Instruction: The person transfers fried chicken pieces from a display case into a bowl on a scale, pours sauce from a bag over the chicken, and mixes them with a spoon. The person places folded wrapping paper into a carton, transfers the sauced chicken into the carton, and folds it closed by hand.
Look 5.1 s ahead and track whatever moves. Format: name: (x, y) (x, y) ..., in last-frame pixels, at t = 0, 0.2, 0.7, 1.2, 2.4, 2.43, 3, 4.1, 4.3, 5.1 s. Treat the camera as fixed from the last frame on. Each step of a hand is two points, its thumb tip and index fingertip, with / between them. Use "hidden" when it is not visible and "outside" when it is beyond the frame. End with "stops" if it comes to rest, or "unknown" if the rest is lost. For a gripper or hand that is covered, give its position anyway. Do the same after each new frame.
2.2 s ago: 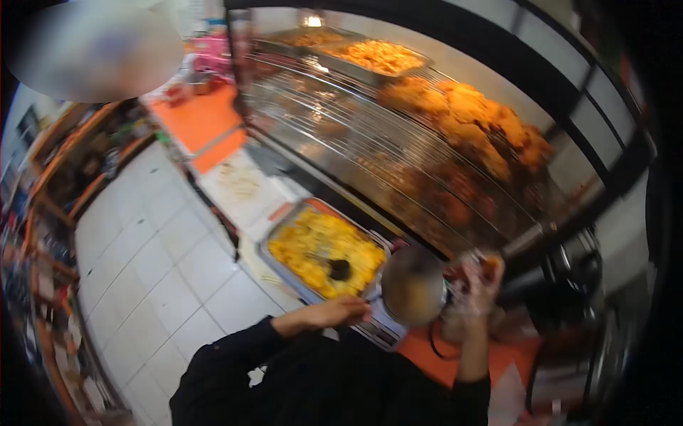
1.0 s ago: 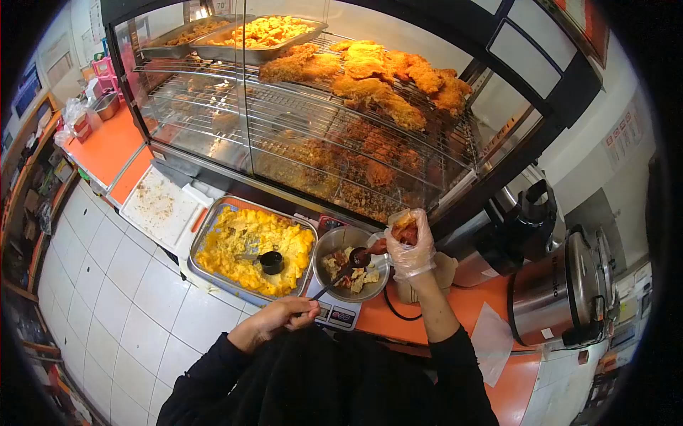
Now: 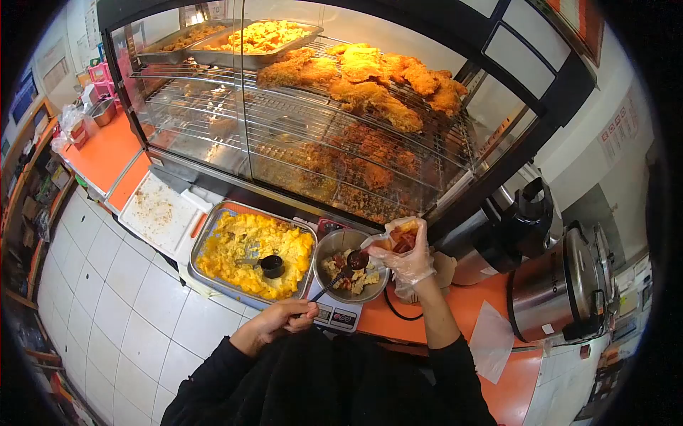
clear plastic bag of red sauce: (395, 242) (395, 245) (391, 248) (384, 249) (382, 252) (383, 252) (398, 251) (424, 305) (445, 315) (537, 353)
long-handled dark spoon: (335, 280) (334, 281) (335, 279) (335, 278) (336, 281) (336, 281) (333, 277) (324, 260) (330, 260) (325, 285)
right hand: (376, 244)/(399, 226) (375, 253)/(397, 233) (379, 250)/(393, 232) (382, 250)/(380, 236) (378, 255)/(380, 242) (378, 256)/(380, 243) (393, 245)/(404, 237) (439, 312)/(446, 306) (459, 323)/(467, 323) (532, 358)/(528, 363)

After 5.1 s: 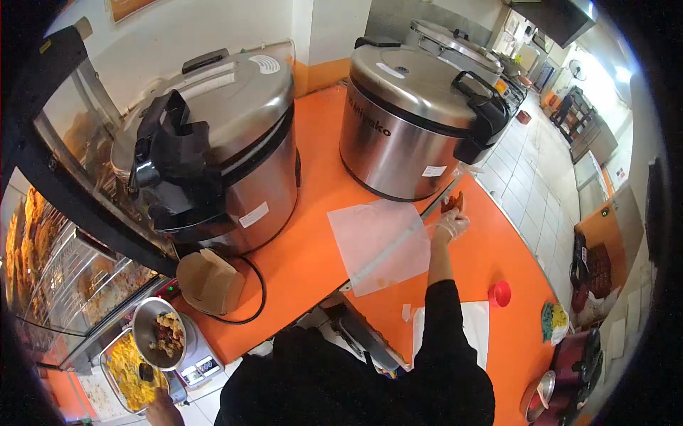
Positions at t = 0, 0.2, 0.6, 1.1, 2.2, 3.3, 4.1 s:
clear plastic bag of red sauce: (454, 199) (449, 201) (449, 192) (449, 195) (425, 225) stops
long-handled dark spoon: (156, 367) (155, 366) (158, 368) (159, 362) (132, 358) (172, 350) (164, 340)
left hand: (164, 394)/(158, 385) (166, 397)/(162, 390) (167, 397)/(161, 392) (174, 397)/(171, 396) (148, 385)/(166, 393) (135, 330)/(128, 315) (149, 376)/(147, 363)
right hand: (454, 207)/(455, 214) (441, 203)/(452, 208) (441, 197)/(451, 195) (444, 198)/(450, 192) (333, 245)/(335, 234) (187, 369)/(193, 363) (178, 356)/(182, 349)

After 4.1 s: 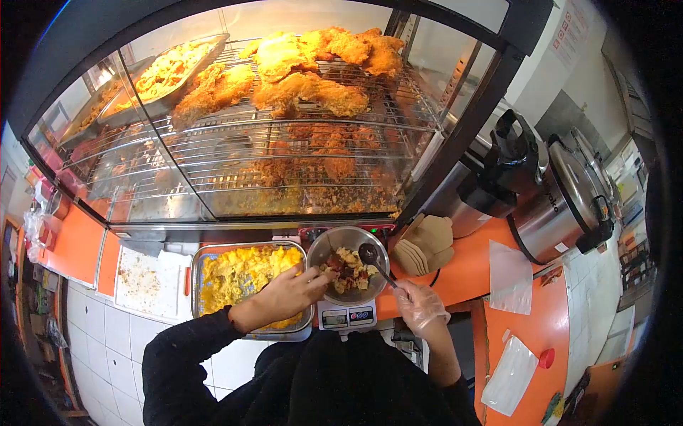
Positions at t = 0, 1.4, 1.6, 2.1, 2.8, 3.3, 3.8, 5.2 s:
long-handled dark spoon: (383, 273) (353, 290) (351, 286) (357, 278) (348, 290) (372, 277) (349, 297) (361, 303)
left hand: (316, 302)/(322, 289) (325, 280)/(321, 261) (319, 279)/(314, 261) (315, 279)/(311, 262) (325, 286)/(321, 267) (317, 284)/(314, 266) (323, 287)/(320, 268) (322, 288)/(317, 269)
right hand: (399, 293)/(398, 288) (361, 303)/(361, 293) (367, 301)/(366, 292) (388, 299)/(384, 290) (354, 305)/(352, 292) (396, 303)/(393, 291) (358, 311)/(358, 301) (379, 321)/(375, 310)

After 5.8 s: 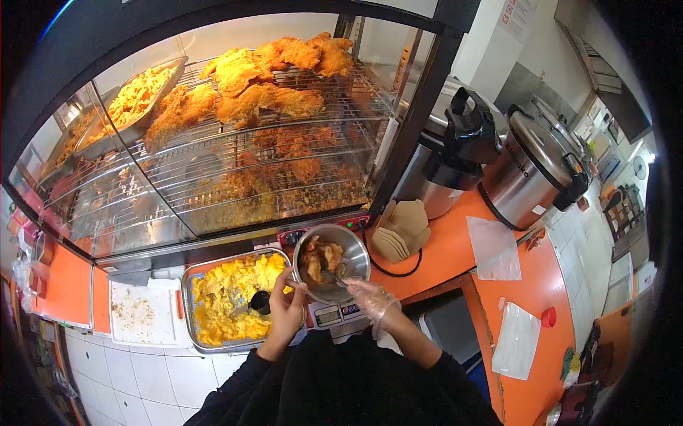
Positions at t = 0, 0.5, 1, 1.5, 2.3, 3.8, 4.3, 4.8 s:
long-handled dark spoon: (336, 277) (329, 277) (328, 289) (343, 267) (326, 279) (332, 283) (351, 269) (351, 288)
right hand: (351, 289)/(345, 283) (360, 291)/(354, 285) (340, 300)/(337, 290) (361, 286)/(353, 271) (336, 289)/(334, 280) (344, 292)/(341, 282) (372, 277)/(364, 271) (364, 301)/(362, 294)

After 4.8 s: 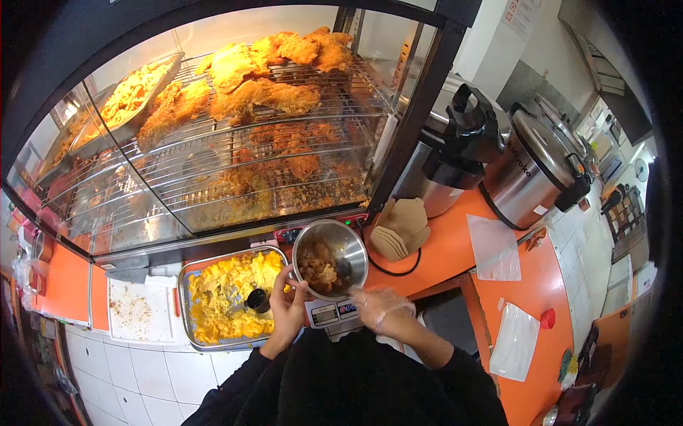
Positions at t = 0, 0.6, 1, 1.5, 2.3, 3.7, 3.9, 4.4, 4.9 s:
long-handled dark spoon: (348, 288) (340, 271) (356, 267) (328, 277) (346, 264) (345, 261) (355, 265) (334, 275) (354, 254)
right hand: (361, 301)/(358, 294) (353, 285)/(351, 274) (369, 286)/(366, 278) (338, 290)/(336, 282) (362, 287)/(357, 275) (368, 281)/(366, 270) (366, 283)/(366, 274) (346, 284)/(341, 279) (373, 277)/(372, 269)

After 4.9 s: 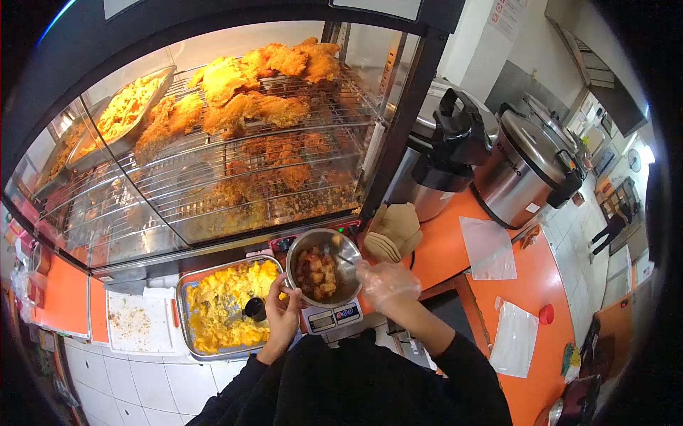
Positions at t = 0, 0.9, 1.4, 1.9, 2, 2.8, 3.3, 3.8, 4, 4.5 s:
long-handled dark spoon: (348, 260) (325, 287) (336, 270) (355, 271) (350, 296) (334, 285) (345, 276) (330, 283) (337, 271) (351, 280)
right hand: (367, 282)/(366, 274) (336, 294)/(332, 291) (366, 291)/(360, 281) (369, 286)/(371, 286) (363, 301)/(362, 297) (353, 292)/(342, 289) (366, 294)/(364, 287) (346, 289)/(340, 291) (361, 279)/(358, 273) (368, 295)/(369, 289)

